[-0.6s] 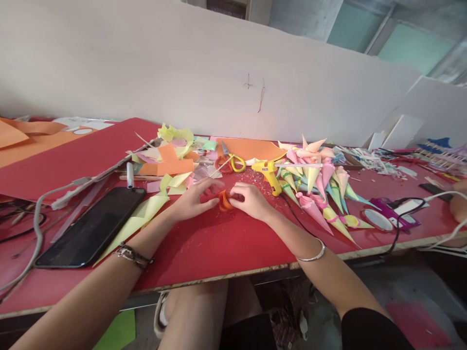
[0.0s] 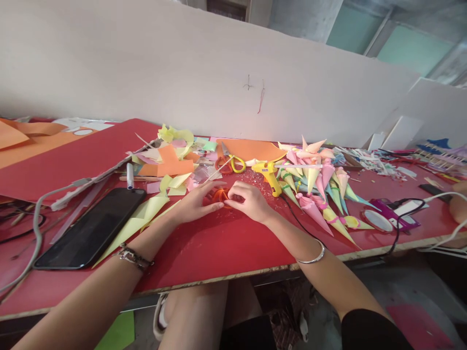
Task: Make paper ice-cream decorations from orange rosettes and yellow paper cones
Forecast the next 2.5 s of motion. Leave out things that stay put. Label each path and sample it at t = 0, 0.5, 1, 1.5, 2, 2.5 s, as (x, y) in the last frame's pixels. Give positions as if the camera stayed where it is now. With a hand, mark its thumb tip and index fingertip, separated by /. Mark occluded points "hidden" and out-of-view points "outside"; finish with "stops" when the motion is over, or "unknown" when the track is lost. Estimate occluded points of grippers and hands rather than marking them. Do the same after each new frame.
left hand: (223, 204)/(227, 186) (219, 202)/(228, 187) (222, 206)/(222, 172) (223, 208)/(227, 185) (223, 208)/(225, 199) (219, 204)/(222, 196)
right hand: (225, 201)/(232, 204) (226, 199)/(230, 201) (227, 197)/(229, 199) (224, 203)/(225, 204) (224, 205)/(222, 205) (228, 198)/(224, 196)

